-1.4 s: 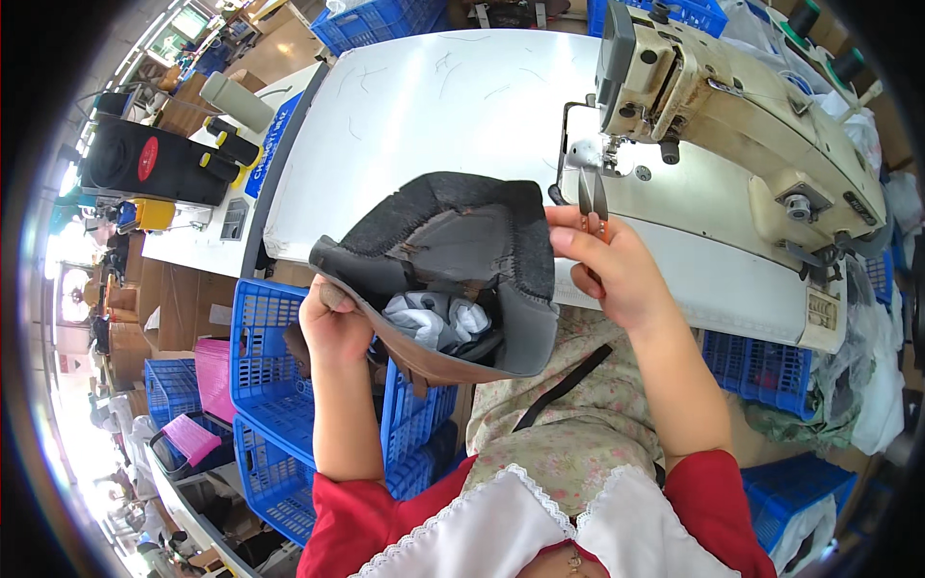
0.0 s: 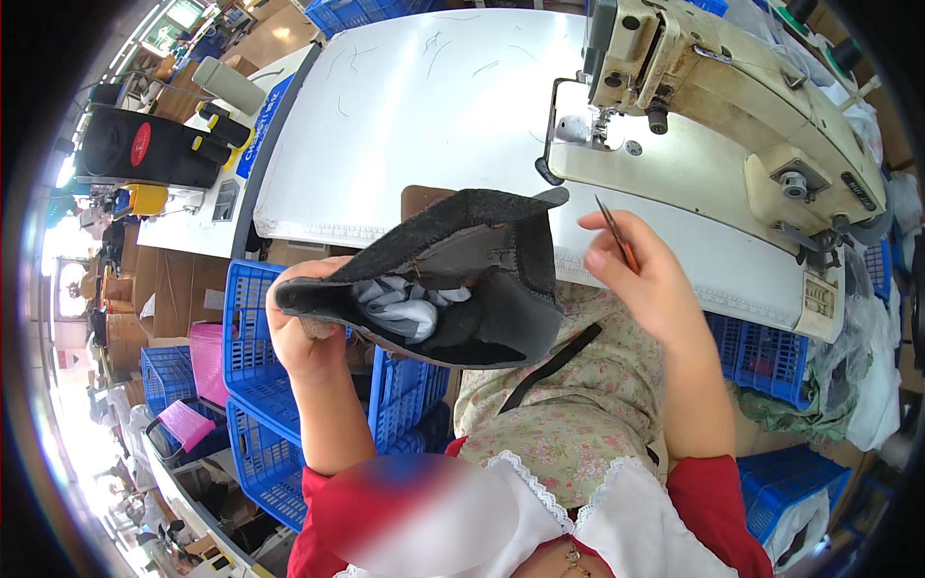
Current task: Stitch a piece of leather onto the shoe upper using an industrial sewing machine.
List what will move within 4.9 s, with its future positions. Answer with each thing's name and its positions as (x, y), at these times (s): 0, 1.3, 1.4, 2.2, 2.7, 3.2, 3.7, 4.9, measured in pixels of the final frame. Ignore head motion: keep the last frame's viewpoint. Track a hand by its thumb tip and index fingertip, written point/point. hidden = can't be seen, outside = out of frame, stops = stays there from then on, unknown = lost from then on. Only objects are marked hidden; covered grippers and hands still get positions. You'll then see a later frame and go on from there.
brown leather shoe upper with black trim sewn on: (434, 277) (431, 285) (431, 285) (441, 284) (313, 350) (341, 358) stops
orange-handled thread snips: (619, 237) (594, 325) (594, 325) (592, 313) (713, 261) (715, 166) (693, 162) hidden
left hand: (323, 331)/(333, 272) (315, 337)/(321, 279) (316, 338)/(322, 279) (335, 339)/(346, 277) (277, 382)/(267, 347) (465, 513)/(472, 513) (486, 458)/(485, 460) (389, 504)/(389, 468)
right hand: (588, 256)/(586, 228) (624, 342)/(600, 304) (620, 340)/(602, 302) (614, 330)/(593, 299) (709, 269)/(707, 236) (713, 172)/(718, 150) (678, 168)/(677, 130) (812, 310)/(815, 298)

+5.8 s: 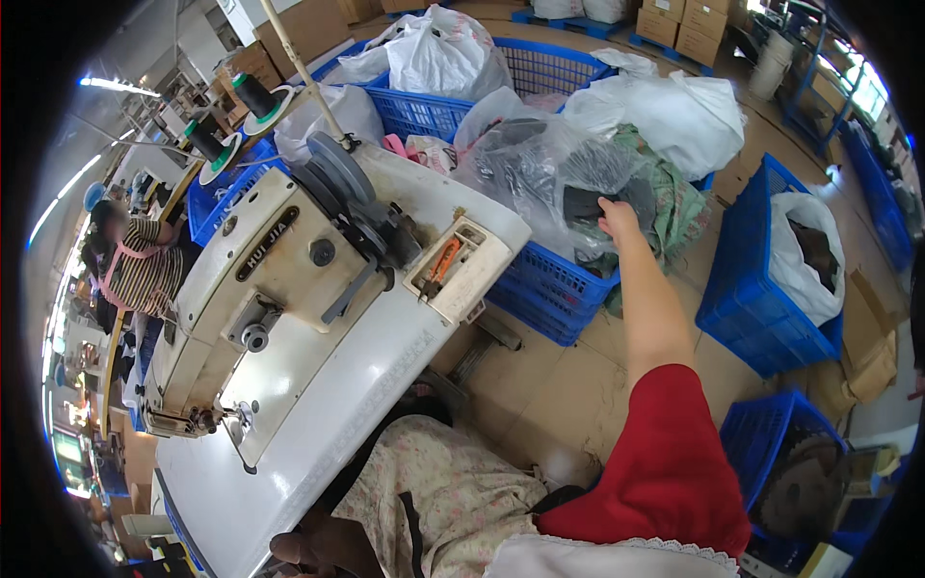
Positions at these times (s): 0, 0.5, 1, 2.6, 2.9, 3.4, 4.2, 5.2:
brown leather shoe upper with eyelets: (330, 549) (338, 546) (338, 532) (340, 537) (342, 531) (349, 533) stops
bunch of black leather strips: (585, 205) (603, 202) (665, 221) (563, 179) (562, 162) (572, 159) (459, 187) (445, 198)
left hand: outside outside (310, 566)/(318, 554) outside/(330, 565) outside/(336, 564) stops
right hand: (598, 196)/(604, 202) (609, 184)/(612, 192) (695, 216)/(691, 216) (591, 162)/(601, 155) (567, 167)/(607, 155) (602, 155)/(621, 160) (473, 171)/(475, 143) (446, 168)/(449, 157)

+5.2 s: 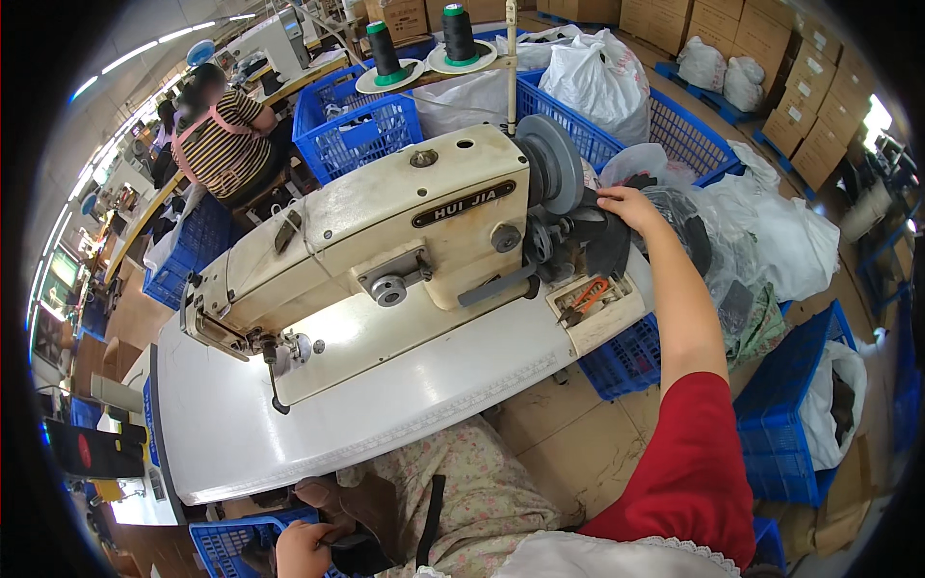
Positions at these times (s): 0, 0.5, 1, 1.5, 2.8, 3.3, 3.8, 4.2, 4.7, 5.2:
brown leather shoe upper with eyelets: (358, 514) (361, 518) (332, 523) (311, 507) (373, 564) (360, 577) outside (342, 561) (364, 574) (345, 549)
curved black leather strip: hidden (600, 195) (673, 250) (400, 461) hidden hidden hidden hidden hidden (421, 497)
left hand: (325, 547)/(335, 531) (329, 545)/(337, 528) (294, 556)/(299, 534) (323, 550)/(321, 538) (319, 555)/(298, 536) (319, 545)/(311, 543) (317, 559)/(319, 561) (307, 544)/(304, 540) (327, 553)/(326, 547) (302, 551)/(297, 551)
right hand: (594, 202)/(596, 191) (604, 202)/(608, 190) (688, 233)/(684, 204) (393, 498)/(374, 454) (400, 546)/(379, 526) unknown

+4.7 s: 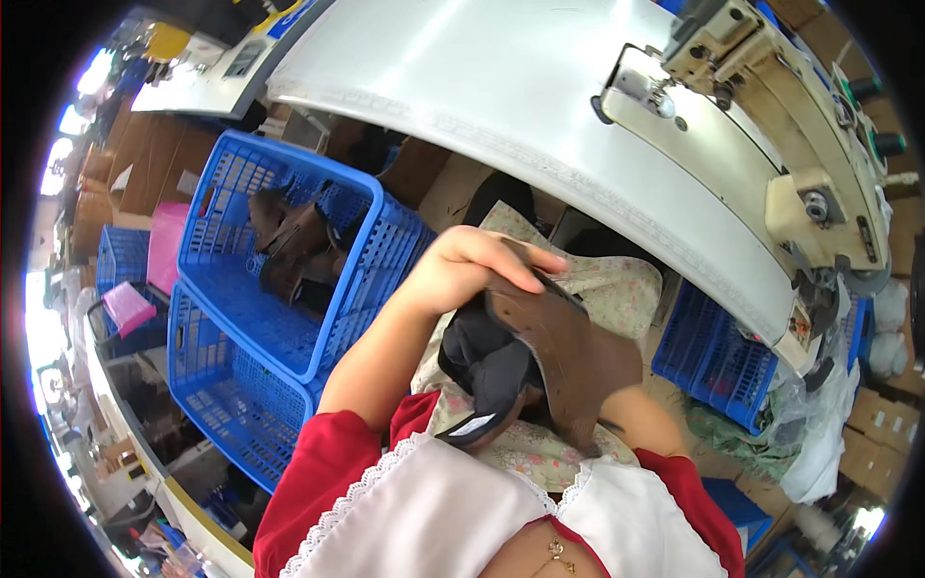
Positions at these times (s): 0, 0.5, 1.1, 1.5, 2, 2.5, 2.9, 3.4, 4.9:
brown leather shoe upper with eyelets: (542, 358) (509, 302) (524, 272) (517, 257) (506, 248) (506, 246) (542, 242) (561, 268) (562, 146)
curved black leather strip: hidden (670, 329) (623, 318) (658, 314) (646, 314) (633, 306) (668, 287) (646, 288) (617, 246)
left hand: (495, 292)/(527, 290) (434, 259)/(444, 257) (455, 252)/(470, 258) (437, 233)/(447, 239) (421, 224)/(433, 225) (423, 228)/(434, 228) (431, 240)/(461, 147) (539, 272)/(559, 231) (580, 118)/(583, 119)

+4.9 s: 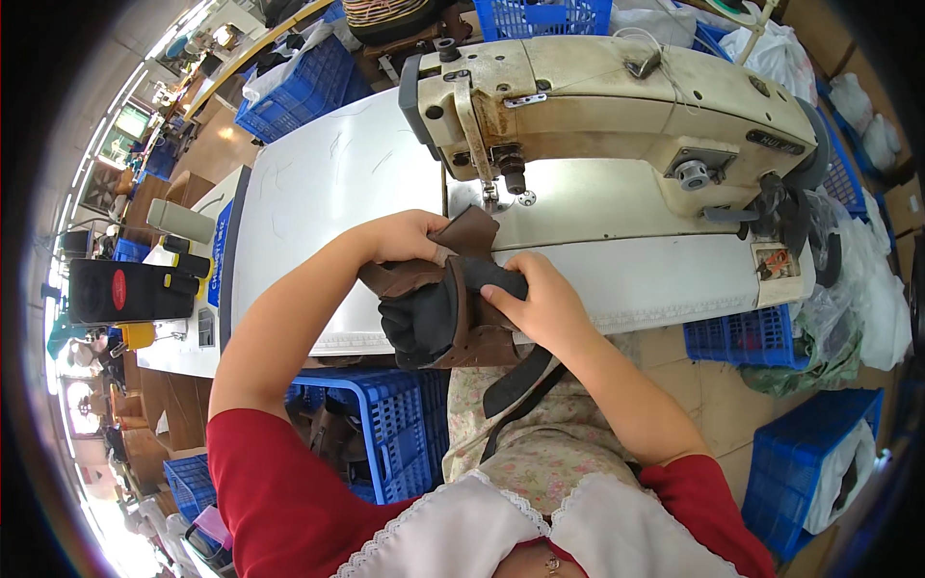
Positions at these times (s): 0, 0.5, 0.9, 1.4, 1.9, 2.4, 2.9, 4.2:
brown leather shoe upper with eyelets: (445, 301) (443, 299) (463, 294) (458, 288) (466, 279) (462, 277) (467, 270) (478, 267)
curved black leather strip: (532, 354) (527, 363) (594, 302) (537, 312) (539, 299) (542, 294) (537, 291) (547, 274)
left hand: (446, 264)/(455, 254) (482, 238)/(454, 243) (482, 231)/(450, 236) (479, 215)/(449, 232) (476, 211)/(445, 227) (468, 218)/(444, 232) (473, 210)/(446, 225) (475, 201)/(450, 222)
right hand: (495, 288)/(510, 269) (489, 296)/(502, 276) (532, 251)/(536, 256) (497, 257)/(506, 265) (510, 239)/(527, 241) (512, 235)/(522, 231) (512, 232)/(522, 221) (515, 217)/(524, 207)

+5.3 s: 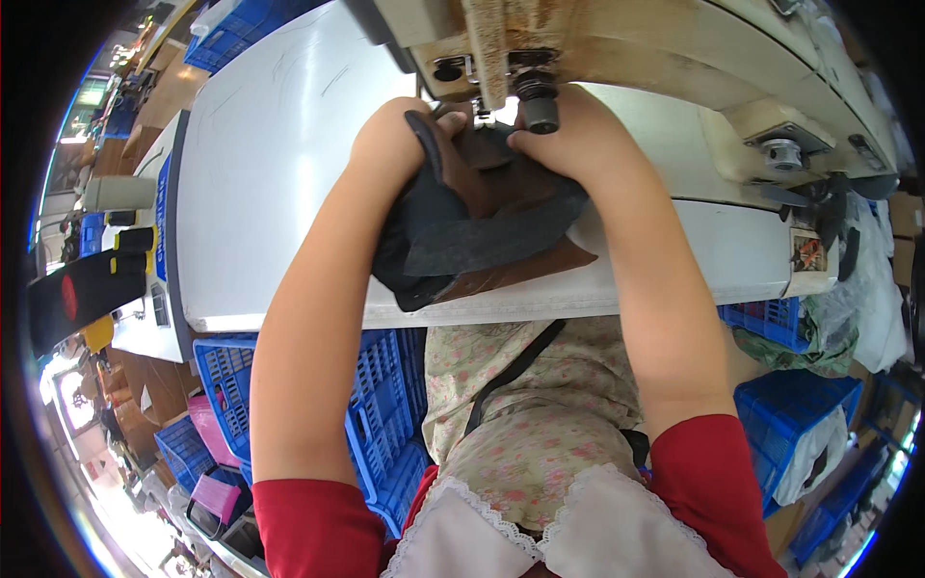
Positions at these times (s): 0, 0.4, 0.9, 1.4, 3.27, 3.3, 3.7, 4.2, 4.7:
brown leather shoe upper with eyelets: (470, 210) (463, 216) (461, 218) (464, 215) (452, 196) (449, 192) (434, 178) (420, 186) (404, 168)
curved black leather strip: (556, 217) (538, 222) (537, 220) (536, 217) (541, 196) (541, 195) (527, 196) (532, 158) (486, 134)
left hand: (459, 117)/(431, 135) (450, 117)/(435, 126) (447, 117)/(434, 122) (453, 116)/(439, 130) (448, 118)/(440, 115) (447, 118)/(440, 115) (455, 124)/(455, 125) (333, 105)/(317, 103) (548, 212)/(534, 147)
right hand: (511, 140)/(527, 126) (525, 126)/(518, 125) (526, 127)/(520, 128) (506, 147)/(528, 118) (524, 122)/(528, 112) (524, 122)/(528, 112) (509, 121)/(526, 116) (567, 152)/(539, 133) (530, 113)/(530, 119)

